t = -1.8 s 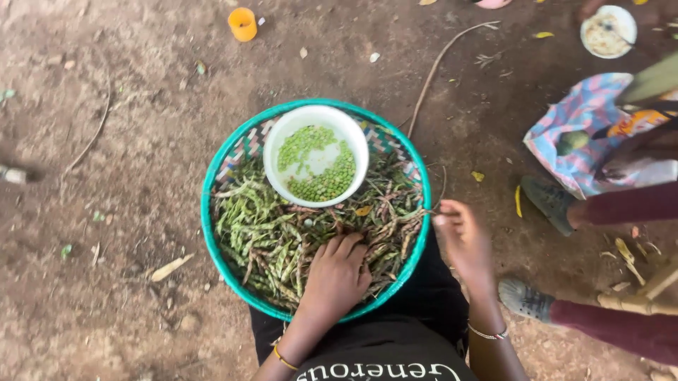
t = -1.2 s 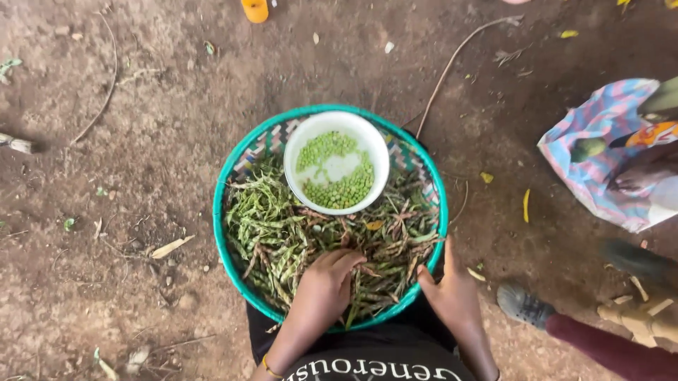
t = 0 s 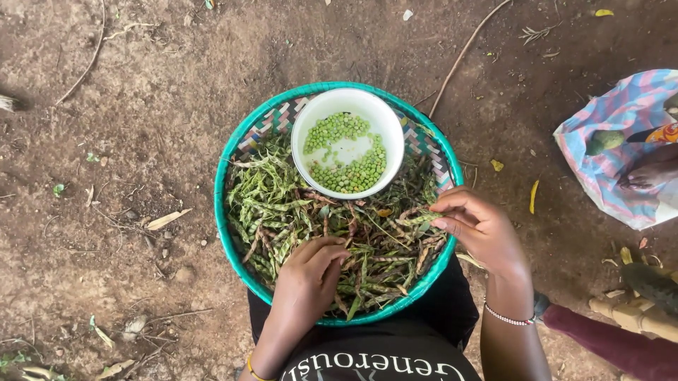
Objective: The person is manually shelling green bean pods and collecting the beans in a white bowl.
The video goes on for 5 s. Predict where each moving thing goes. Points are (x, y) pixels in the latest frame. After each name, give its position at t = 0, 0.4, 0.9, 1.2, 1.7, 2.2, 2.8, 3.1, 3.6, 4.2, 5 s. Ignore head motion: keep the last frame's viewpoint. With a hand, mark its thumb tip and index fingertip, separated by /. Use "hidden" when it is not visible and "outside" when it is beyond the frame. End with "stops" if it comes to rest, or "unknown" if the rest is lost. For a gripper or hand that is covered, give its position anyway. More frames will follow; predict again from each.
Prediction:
green bean pod: (424, 218) (413, 217) (393, 163) (355, 128) (358, 142) (356, 143) (355, 142) (359, 143) (363, 143) (364, 149) (364, 152)
left hand: (343, 259)/(347, 252) (361, 263)/(368, 246) (376, 173)/(375, 164) (355, 135)/(347, 128) (357, 150)/(357, 157) (360, 153)/(369, 158) (363, 149)/(358, 141) (359, 149)/(355, 144) (352, 145)/(361, 146) (361, 155)/(366, 148) (354, 156)/(363, 154)
right hand: (436, 223)/(433, 210) (423, 221)/(416, 210) (400, 171)/(391, 156) (363, 116)/(350, 117) (368, 129)/(353, 137) (365, 138)/(354, 134) (363, 140)/(364, 142) (364, 134)/(365, 142) (373, 137)/(358, 128) (372, 143)/(360, 138) (373, 148)/(364, 141)

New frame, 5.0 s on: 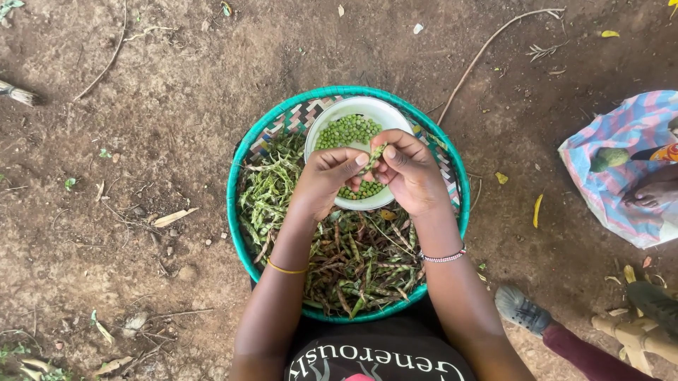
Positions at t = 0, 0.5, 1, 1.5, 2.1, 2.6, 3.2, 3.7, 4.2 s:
left hand: (365, 158)/(374, 157) (369, 154)/(370, 158) (369, 157)/(367, 168) (362, 146)/(374, 172) (357, 147)/(361, 177) (352, 141)/(354, 173) (373, 154)/(370, 152) (379, 174)/(374, 169) (372, 167)/(377, 163)
right hand: (384, 151)/(375, 144) (376, 146)/(369, 139) (374, 151)/(367, 142) (379, 155)/(371, 145) (365, 161)/(363, 145) (379, 142)/(359, 147) (383, 138)/(376, 151) (368, 148)/(385, 165) (378, 148)/(390, 151)

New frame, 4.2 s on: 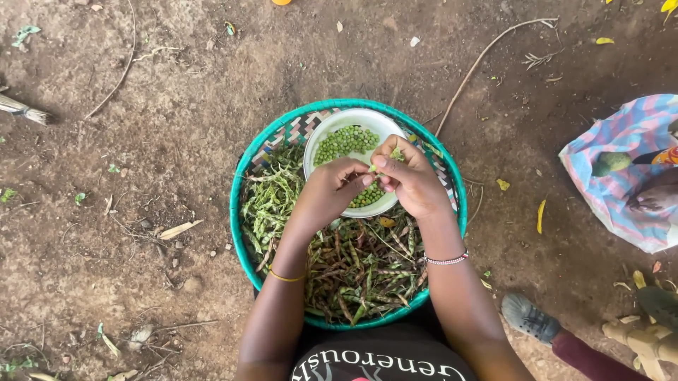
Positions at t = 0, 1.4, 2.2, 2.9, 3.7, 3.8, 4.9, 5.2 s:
green bean pod: (381, 162) (368, 161) hidden hidden hidden hidden hidden hidden
mottled green bean pod: hidden hidden hidden (417, 218) (370, 157) (371, 157) (383, 168) (386, 158)
left hand: (370, 175)/(375, 171) (348, 173)/(367, 164) (361, 184)/(361, 195) (376, 173)/(379, 170) (365, 157)/(368, 158) (367, 158)/(370, 157) (378, 173)/(383, 184) (382, 169)/(378, 158)
right hand: (375, 158)/(387, 160) (389, 142)/(378, 141) (399, 227)/(400, 221) (419, 208)/(420, 189) (376, 157)/(375, 155) (377, 155)/(375, 155) (387, 159)/(382, 166) (388, 153)/(388, 158)

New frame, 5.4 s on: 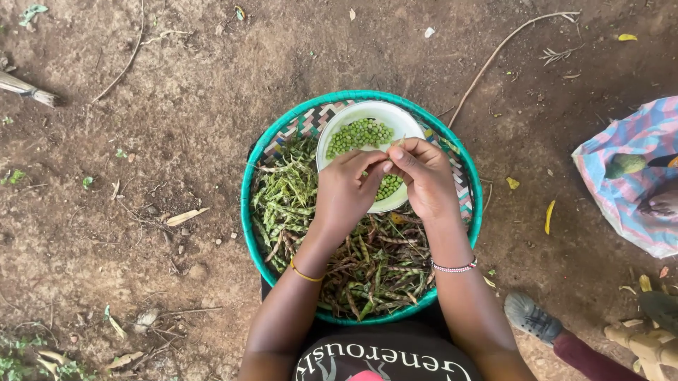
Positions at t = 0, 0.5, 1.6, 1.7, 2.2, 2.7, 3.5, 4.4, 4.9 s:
left hand: (387, 162)/(385, 155) (380, 159)/(384, 161) (377, 156)/(379, 155) (381, 156)/(380, 153) (380, 157)/(384, 175) (376, 153)/(377, 172) (382, 157)/(385, 152) (370, 147)/(375, 157) (379, 152)/(377, 140)
right hand: (393, 150)/(394, 156) (391, 153)/(385, 155) (379, 166)/(381, 148) (385, 158)/(390, 151) (389, 162)/(403, 152) (394, 156)/(394, 166) (387, 160)/(405, 150) (384, 155)/(381, 156) (395, 148)/(392, 140)

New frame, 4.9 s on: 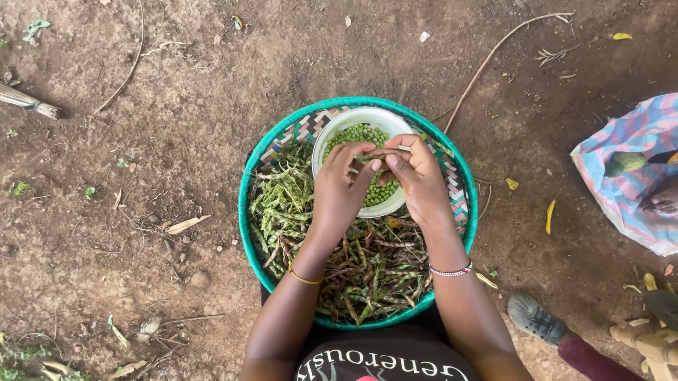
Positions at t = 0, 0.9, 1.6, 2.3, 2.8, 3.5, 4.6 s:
brownish bean pod: hidden hidden (396, 195) (374, 180) (365, 161) (381, 161) (379, 164)
left hand: (373, 159)/(370, 147) (343, 272)/(347, 273) (399, 206)/(408, 179) (368, 170)/(364, 160) (353, 148)/(345, 159) (371, 162)/(376, 159) (377, 161)/(374, 152)
right hand: (389, 154)/(386, 146) (427, 206)/(424, 204) (417, 192)/(402, 181) (399, 202)/(391, 174) (373, 165)/(361, 173) (381, 162)/(377, 149) (387, 162)/(384, 156)

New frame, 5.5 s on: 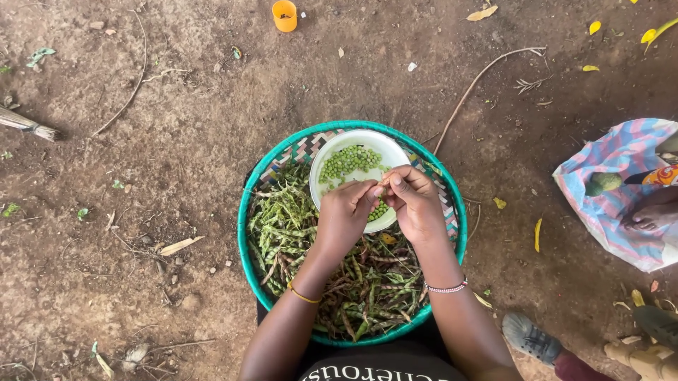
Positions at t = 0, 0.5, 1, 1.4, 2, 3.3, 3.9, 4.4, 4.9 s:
brownish bean pod: (381, 186) (379, 186) (377, 189) (377, 188) (373, 188) (362, 174) (290, 220) hidden hidden
left hand: (375, 184)/(380, 182) (372, 182)/(382, 200) (371, 181)/(378, 204) (371, 177)/(380, 201) (368, 181)/(373, 205) (353, 175)/(359, 177) (283, 224)/(280, 223) (355, 194)/(350, 186) (387, 191)/(378, 182)
right hand: (394, 175)/(388, 179) (388, 177)/(383, 179) (383, 183)/(379, 184) (386, 180)/(379, 180) (382, 183)/(375, 183) (390, 175)/(374, 166) (398, 169)/(389, 154) (382, 188)/(376, 163) (379, 190)/(380, 152)

